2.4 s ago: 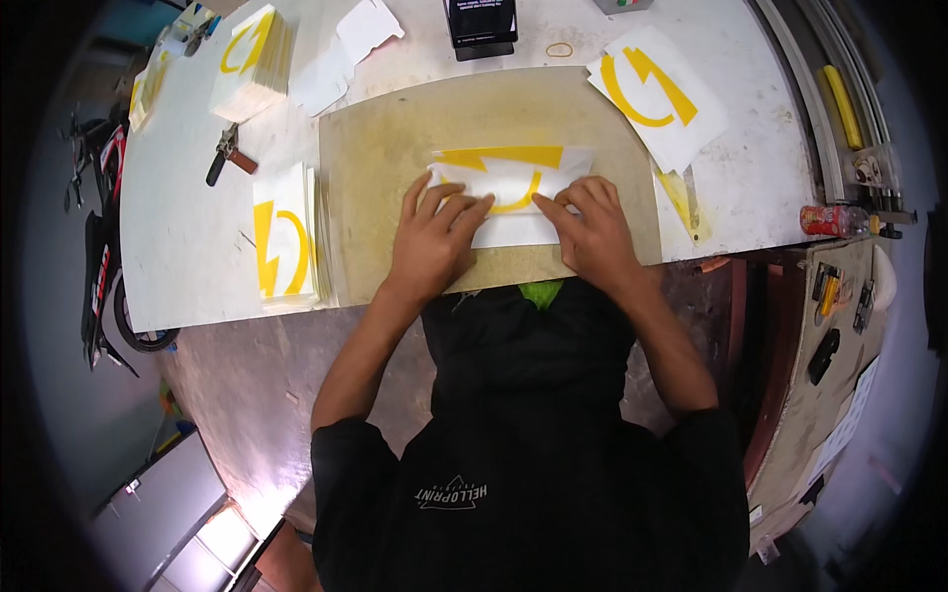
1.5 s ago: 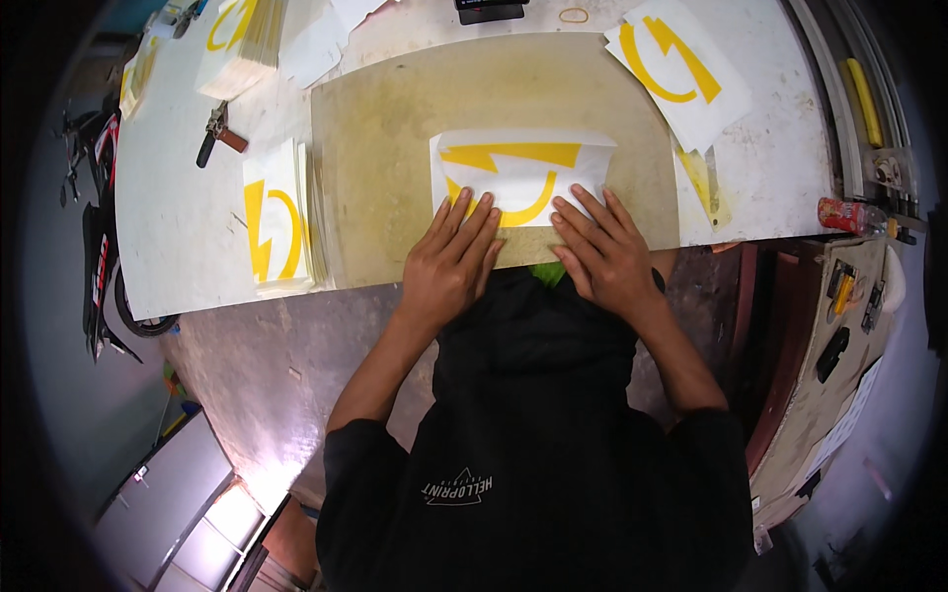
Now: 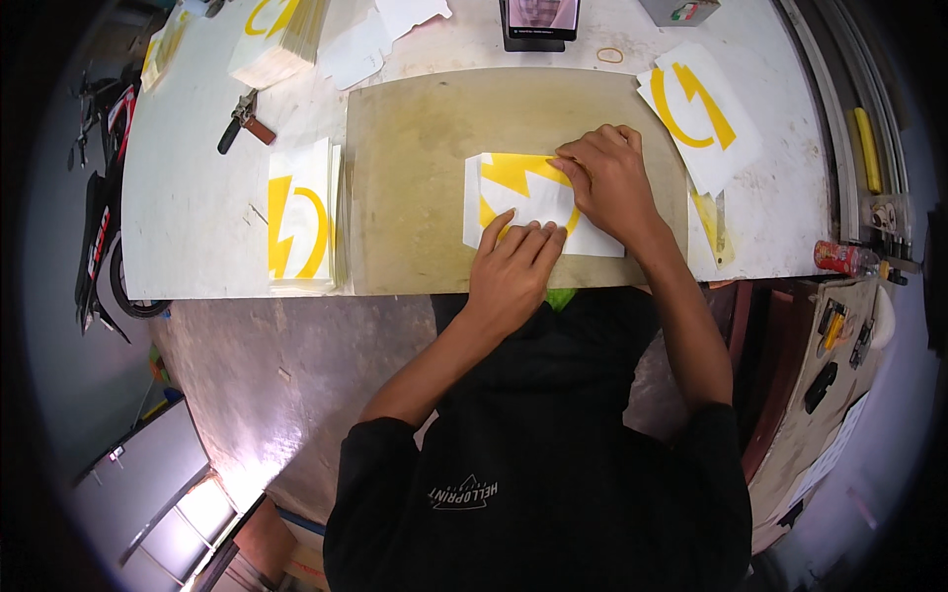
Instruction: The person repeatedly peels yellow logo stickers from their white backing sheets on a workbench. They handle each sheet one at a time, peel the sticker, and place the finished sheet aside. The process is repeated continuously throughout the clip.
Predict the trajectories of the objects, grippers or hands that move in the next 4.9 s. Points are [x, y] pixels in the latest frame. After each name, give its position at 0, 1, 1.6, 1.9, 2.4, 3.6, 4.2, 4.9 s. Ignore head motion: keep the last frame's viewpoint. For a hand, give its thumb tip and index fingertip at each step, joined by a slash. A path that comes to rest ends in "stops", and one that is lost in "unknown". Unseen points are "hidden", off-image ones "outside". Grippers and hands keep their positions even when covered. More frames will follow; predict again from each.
white paper sheet with yellow logo: [542, 203] [548, 205] [544, 207] [547, 203] [547, 198] [553, 204] [447, 150] [298, 217]
translucent yellow plastic scraper: [709, 222] [703, 230] [642, 185] [660, 228] [566, 156] [565, 259] [676, 231] [706, 242]
left hand: [543, 258]/[556, 229] [551, 244]/[511, 174] [551, 249]/[506, 177] [548, 241]/[503, 173] [530, 107]/[565, 126] [543, 268]/[554, 191] [400, 183]/[395, 178] [305, 287]/[296, 267]
right hand: [559, 164]/[562, 155] [709, 249]/[728, 246] [621, 214]/[627, 195] [650, 263]/[662, 245] [575, 191]/[562, 172] [584, 272]/[579, 251] [701, 243]/[727, 220] [686, 159]/[696, 143]

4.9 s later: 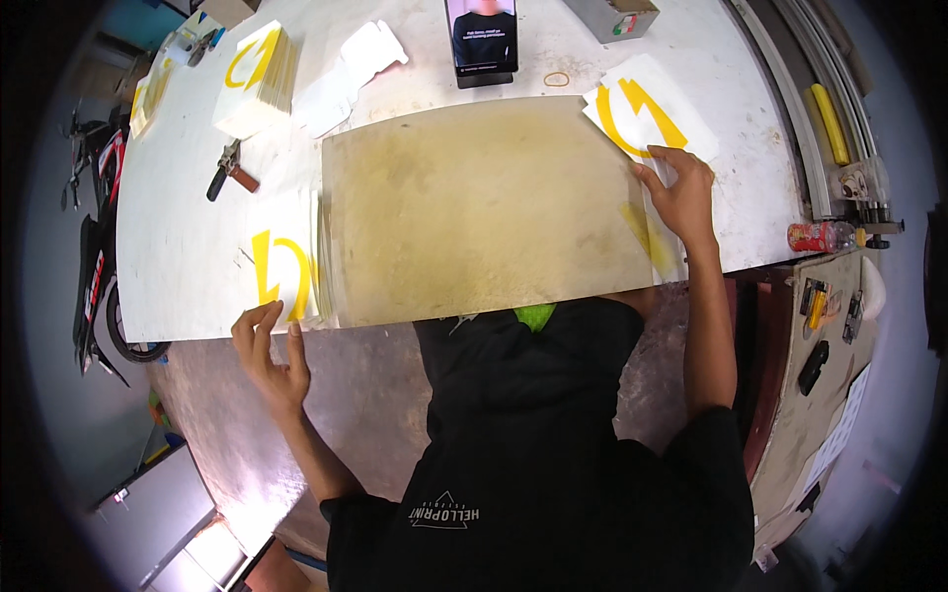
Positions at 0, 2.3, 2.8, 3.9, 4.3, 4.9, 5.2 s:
white paper sheet with yellow logo: [652, 118] [548, 218] [504, 265] [518, 260] [510, 201] [515, 208] [513, 212]
left hand: [293, 324]/[283, 305] [489, 217]/[510, 192] [421, 250]/[451, 244] [442, 235]/[473, 225] [483, 264]/[478, 225] [473, 242]/[458, 203] [463, 220]/[476, 222]
right hand: [640, 169]/[650, 152] [574, 292]/[576, 274] [585, 240]/[588, 226] [582, 224]/[557, 223] [564, 252]/[561, 230] [584, 207]/[564, 202] [566, 189]/[547, 199]

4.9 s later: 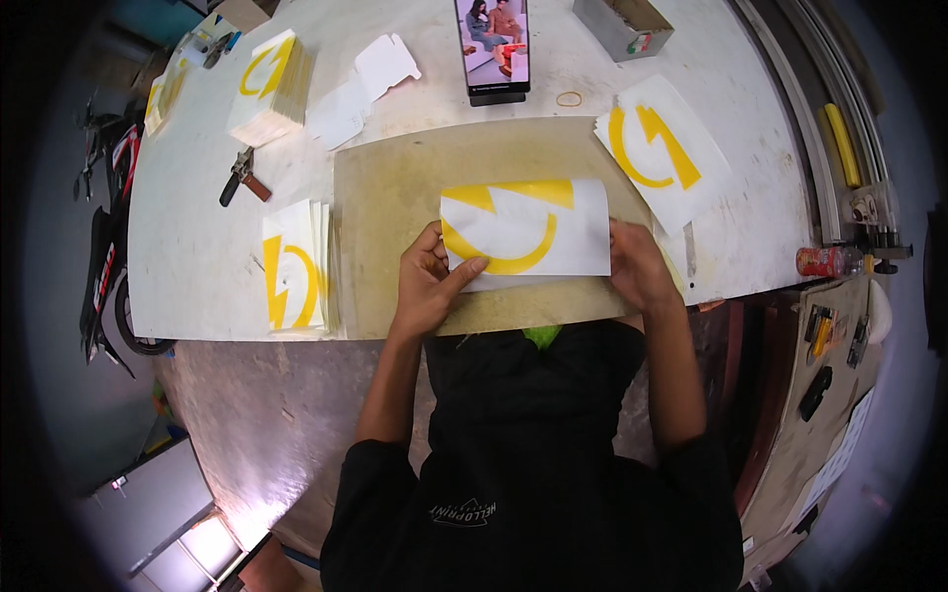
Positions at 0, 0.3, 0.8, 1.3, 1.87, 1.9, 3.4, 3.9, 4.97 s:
white paper sheet with yellow logo: [524, 229] [522, 233] [529, 215] [521, 204] [523, 215] [522, 216] [523, 229] stops
left hand: [482, 260]/[469, 221] [473, 238]/[487, 240] [491, 249]/[483, 215] [511, 273]/[519, 243] [493, 307]/[490, 262] [483, 310]/[478, 264] [493, 333]/[487, 293] [491, 334]/[485, 306] [473, 316]/[459, 183]
right hand: [594, 230]/[574, 223] [577, 210]/[557, 219] [575, 262]/[576, 235] [591, 238]/[606, 210] [557, 293]/[560, 271] [558, 295]/[561, 271] [489, 245]/[477, 204] [482, 245]/[472, 202] [491, 318]/[506, 255]

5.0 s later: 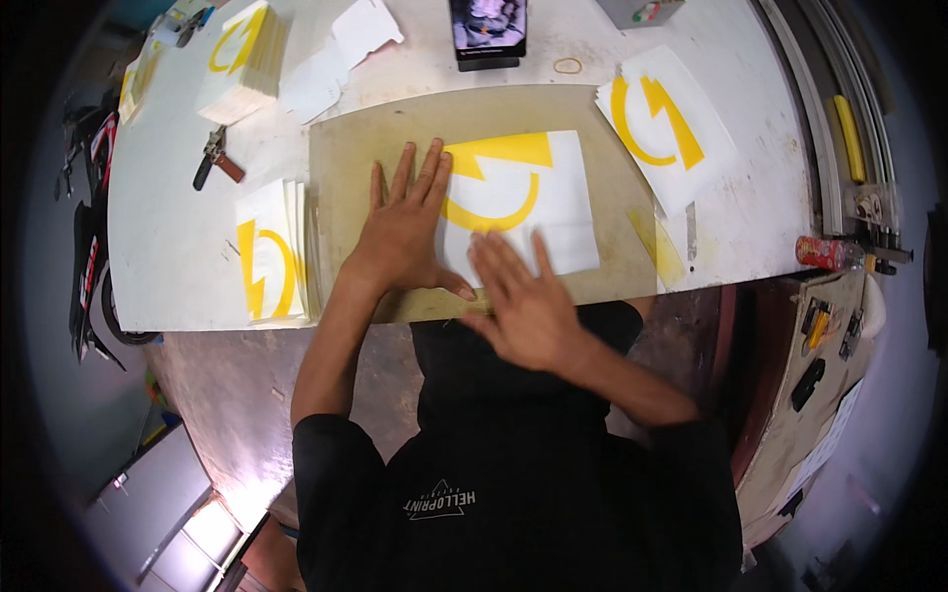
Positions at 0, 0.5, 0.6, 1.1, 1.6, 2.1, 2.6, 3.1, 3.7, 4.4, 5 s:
white paper sheet with yellow logo: [515, 204] [505, 207] [505, 227] [506, 227] [505, 228] [506, 228] [499, 230] [503, 227] [504, 226] [518, 236] [510, 237]
left hand: [459, 297]/[441, 156] [484, 268]/[486, 210] [476, 264]/[483, 231] [488, 303]/[485, 267] [472, 310]/[472, 275] [523, 311]/[510, 265] [506, 276]/[503, 234] [503, 264]/[464, 203] [501, 262]/[460, 200] [502, 275]/[512, 202] [507, 272]/[504, 207]
right hand: [479, 300]/[494, 232] [554, 246]/[538, 211] [557, 255]/[539, 228] [543, 296]/[541, 262] [525, 297]/[521, 266] [565, 285]/[573, 248] [510, 186]/[510, 179] [550, 226]/[564, 177] [559, 197]/[555, 163] [565, 240]/[555, 216] [555, 245]/[544, 216]

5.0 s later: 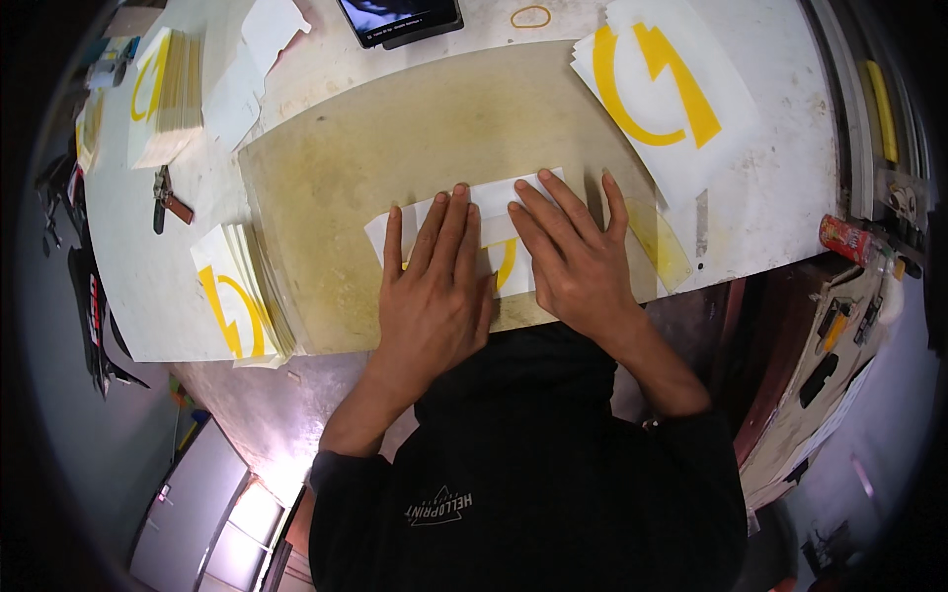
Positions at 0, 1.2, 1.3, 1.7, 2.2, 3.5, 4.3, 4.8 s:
left hand: [483, 281]/[470, 209] [492, 279]/[463, 206] [493, 280]/[463, 205] [490, 279]/[457, 208] [494, 275]/[439, 194] [499, 278]/[463, 203] [500, 274]/[442, 190] unknown
right hand: [537, 245]/[521, 213] [507, 258]/[495, 217] [506, 260]/[497, 218] [489, 265]/[477, 216] [545, 234]/[543, 197] [553, 187]/[572, 162] [555, 184]/[574, 159] [490, 306]/[495, 240]

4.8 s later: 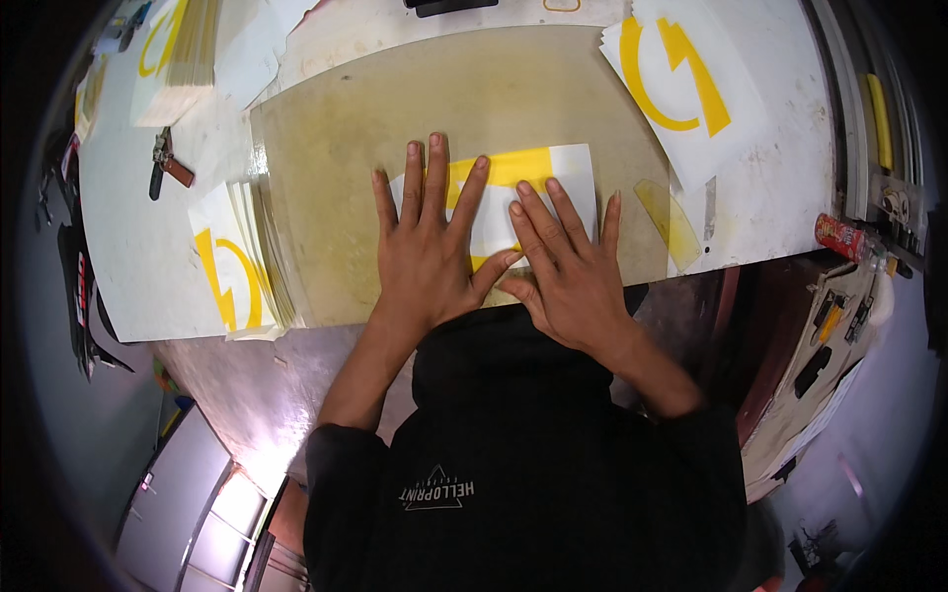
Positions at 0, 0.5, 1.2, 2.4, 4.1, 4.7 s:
white paper sheet with yellow logo: [495, 209] [498, 206] [493, 205] [493, 204] [497, 210] [503, 190]
translucent yellow plastic scraper: [668, 223] [671, 237] [568, 196] [551, 191] [613, 249] hidden
right hand: [503, 279]/[513, 211] [668, 249]/[693, 238] [576, 198]/[586, 180] [558, 201]/[576, 174] [599, 253]/[612, 247] [502, 206]/[486, 203]

